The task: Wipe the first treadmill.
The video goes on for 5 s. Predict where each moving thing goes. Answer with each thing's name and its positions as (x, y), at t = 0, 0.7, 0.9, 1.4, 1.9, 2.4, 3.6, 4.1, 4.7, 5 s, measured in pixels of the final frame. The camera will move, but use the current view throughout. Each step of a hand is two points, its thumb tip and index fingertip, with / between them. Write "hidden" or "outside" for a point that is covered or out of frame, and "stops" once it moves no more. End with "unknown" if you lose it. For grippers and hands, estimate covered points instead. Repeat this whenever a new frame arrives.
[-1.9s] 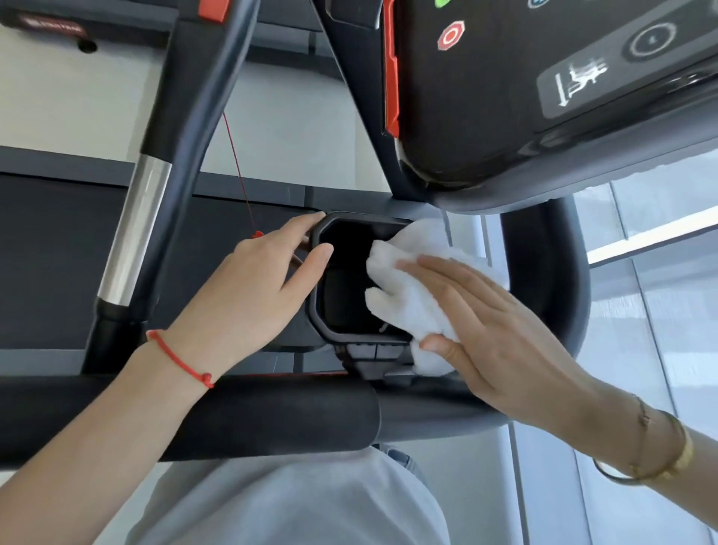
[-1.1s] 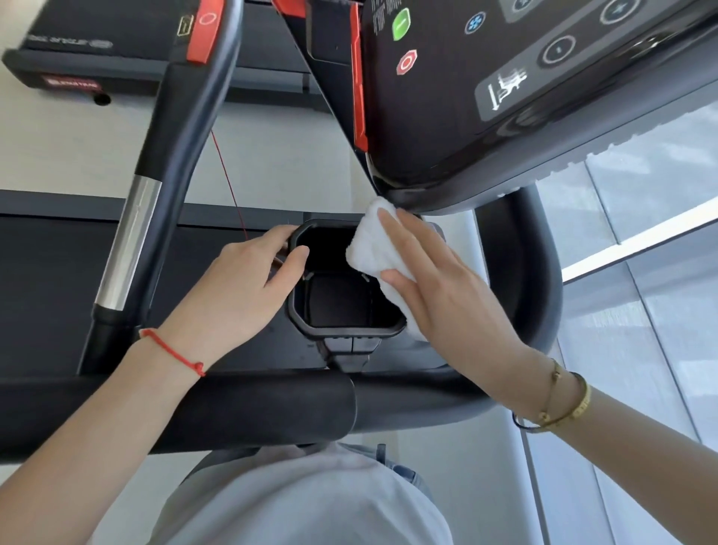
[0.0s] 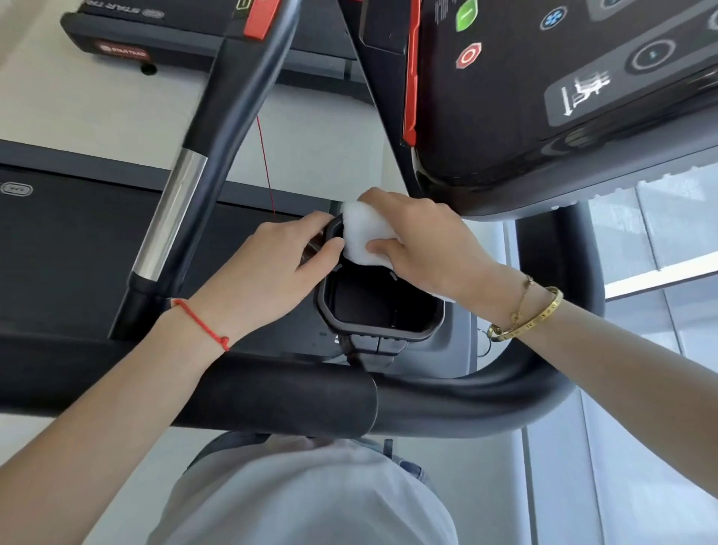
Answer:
white cleaning cloth: (376, 238) (390, 243) (366, 238) (336, 250) (359, 239) (413, 252) (405, 271) (397, 282) (408, 290) (391, 283)
left hand: (340, 237)/(342, 236) (339, 237)/(336, 244) (339, 247)/(330, 262) (336, 281)/(333, 293) (334, 279)/(336, 251) (340, 257)/(347, 213) (343, 234)/(355, 201) stops
right hand: (370, 236)/(361, 199) (392, 237)/(392, 208) (367, 233)/(366, 204) (341, 247)/(310, 238) (352, 235)/(369, 203) (419, 239)/(428, 227) (378, 319)/(379, 300) (363, 265)/(362, 275) (361, 310)/(369, 286) (356, 279)/(370, 277)

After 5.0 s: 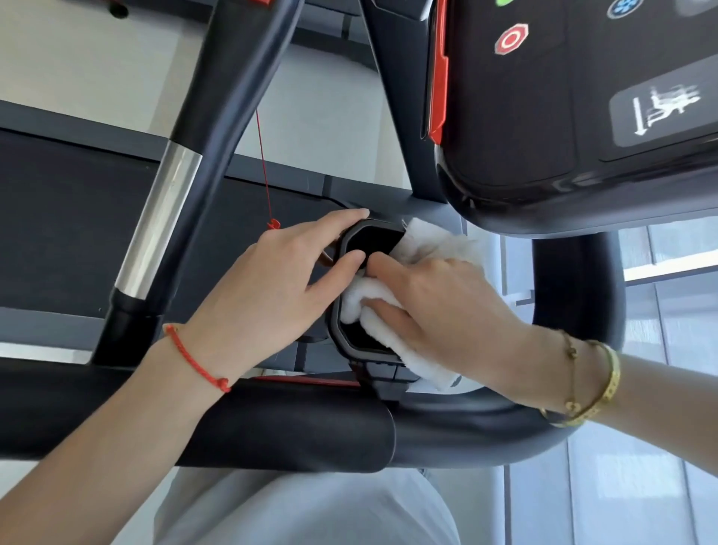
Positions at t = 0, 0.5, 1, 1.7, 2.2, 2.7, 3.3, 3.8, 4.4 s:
white cleaning cloth: (409, 301) (409, 301) (409, 311) (413, 307) (415, 326) (410, 379) (420, 409) (415, 414) (330, 425)
left hand: (362, 253)/(372, 206) (360, 255)/(370, 208) (360, 253)/(373, 206) (363, 257)/(363, 207) (353, 285)/(351, 214) (320, 362)/(343, 290) (292, 400)/(305, 377) (286, 404)/(288, 394) (153, 392)/(176, 376)
right hand: (371, 297)/(385, 292) (364, 321)/(349, 283) (367, 297)/(386, 293) (361, 327)/(379, 290) (366, 325)/(385, 307) (402, 355)/(392, 338) (361, 455)/(387, 374) (356, 474)/(366, 392) (268, 479)/(275, 381)

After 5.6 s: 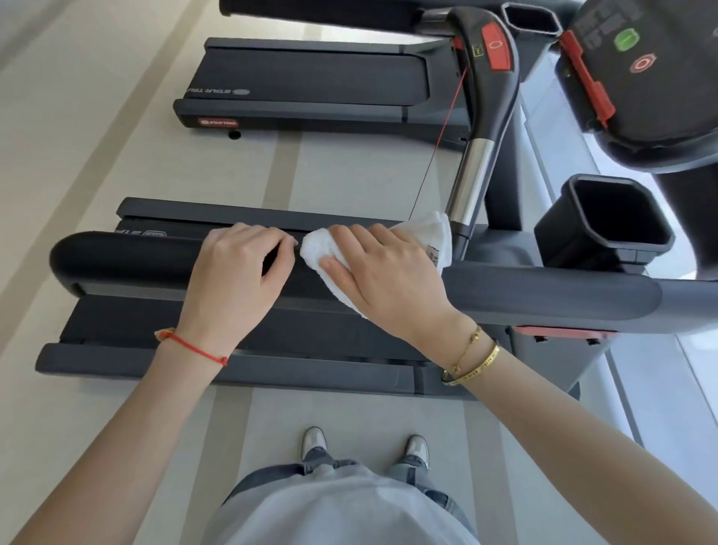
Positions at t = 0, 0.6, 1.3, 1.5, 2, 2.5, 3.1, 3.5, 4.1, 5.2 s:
white cleaning cloth: (368, 254) (389, 266) (337, 259) (298, 258) (173, 243) (158, 244) (298, 259) (418, 269) (563, 289) (489, 277)
left hand: (280, 237)/(286, 253) (260, 239)/(272, 250) (254, 236)/(257, 248) (193, 227)/(199, 241) (82, 224)/(95, 244) (77, 225)/(90, 245) (199, 234)/(214, 242) (294, 241)/(304, 250) (406, 254)/(406, 263) (374, 257)/(378, 256)
right hand: (330, 250)/(346, 239) (346, 272)/(358, 241) (285, 269)/(322, 237) (242, 264)/(286, 233) (107, 239)/(173, 225) (104, 230)/(167, 239) (255, 241)/(299, 251) (379, 253)/(412, 257) (531, 265)/(553, 272) (448, 273)/(470, 255)

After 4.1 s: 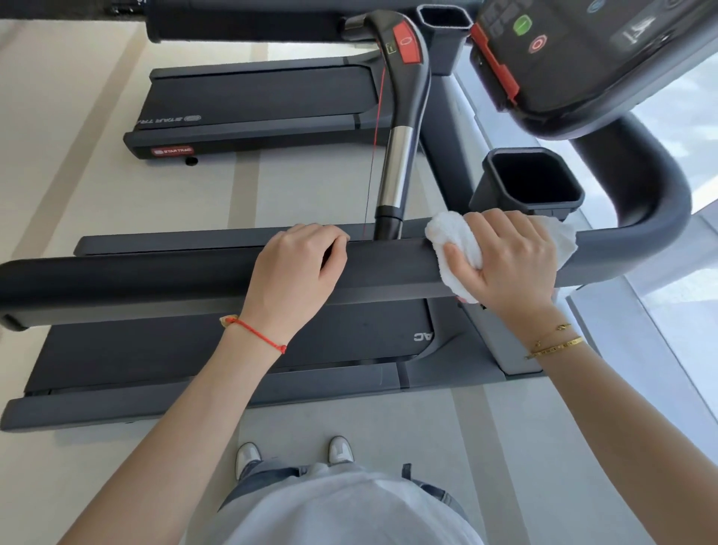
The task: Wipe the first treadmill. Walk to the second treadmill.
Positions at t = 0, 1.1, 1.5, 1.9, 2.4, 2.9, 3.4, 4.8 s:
white cleaning cloth: (488, 249) (418, 247) (325, 251) (238, 285) (86, 428) outside outside outside
left hand: (335, 237)/(341, 246) (306, 244)/(312, 243) (235, 263)/(244, 252) (110, 346)/(114, 324) outside outside outside outside
right hand: (455, 231)/(479, 236) (378, 249)/(400, 231) (286, 268)/(308, 235) (196, 310)/(203, 262) (34, 477)/(31, 423) outside outside outside

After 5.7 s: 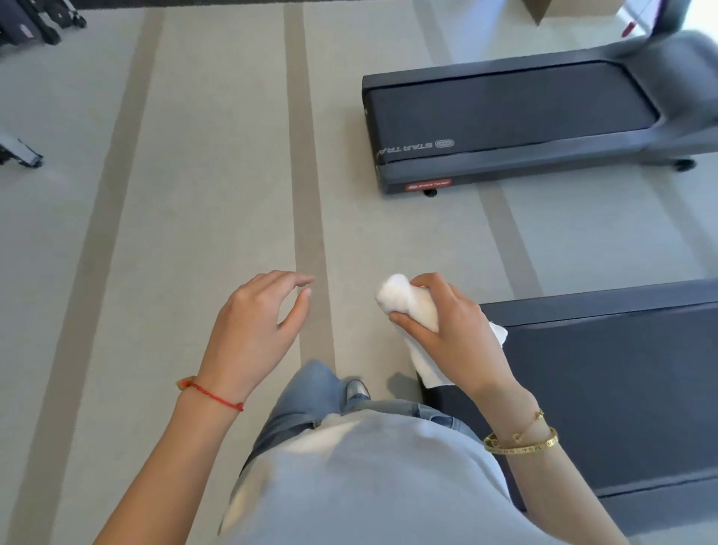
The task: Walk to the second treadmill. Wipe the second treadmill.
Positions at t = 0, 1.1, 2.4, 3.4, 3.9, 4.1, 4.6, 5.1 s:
white cleaning cloth: (426, 320) (482, 115) outside outside outside outside outside outside
left hand: (302, 293)/(308, 286) (454, 54)/(457, 66) outside outside outside outside outside outside
right hand: (393, 312)/(413, 287) (469, 98)/(491, 103) outside outside outside outside outside outside

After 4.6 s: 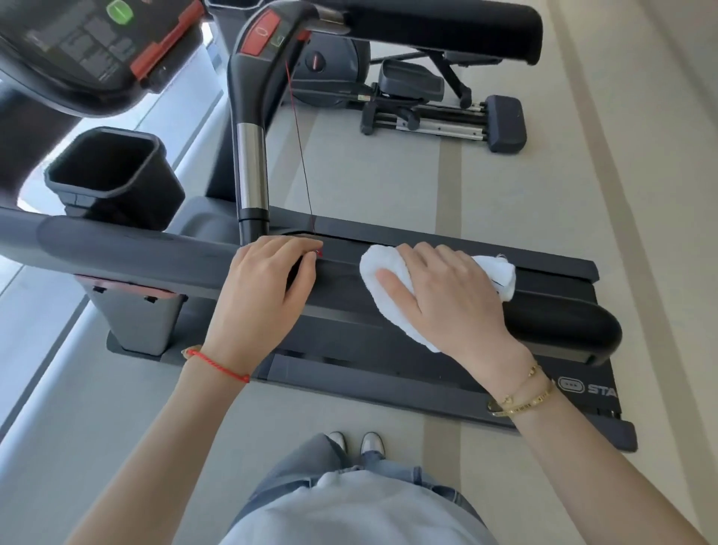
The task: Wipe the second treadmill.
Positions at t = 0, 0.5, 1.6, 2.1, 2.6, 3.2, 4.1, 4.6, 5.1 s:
white cleaning cloth: (424, 290) (241, 256) (95, 225) (192, 244) (351, 275) (544, 310) (583, 327) (567, 319) (514, 303)
left hand: (306, 255)/(317, 248) (93, 216)/(114, 203) (4, 200)/(33, 207) (111, 217)/(133, 217) (273, 249)/(286, 249) (434, 276)/(433, 282) (493, 283)/(483, 290) (456, 286)/(445, 282) (434, 281)/(431, 276)
right hand: (390, 263)/(411, 264) (192, 243)/(237, 233) (36, 209)/(104, 209) (141, 231)/(193, 224) (312, 256)/(350, 254) (517, 281)/(533, 295) (568, 299)/(567, 302) (531, 297)/(539, 287) (484, 282)/(496, 283)

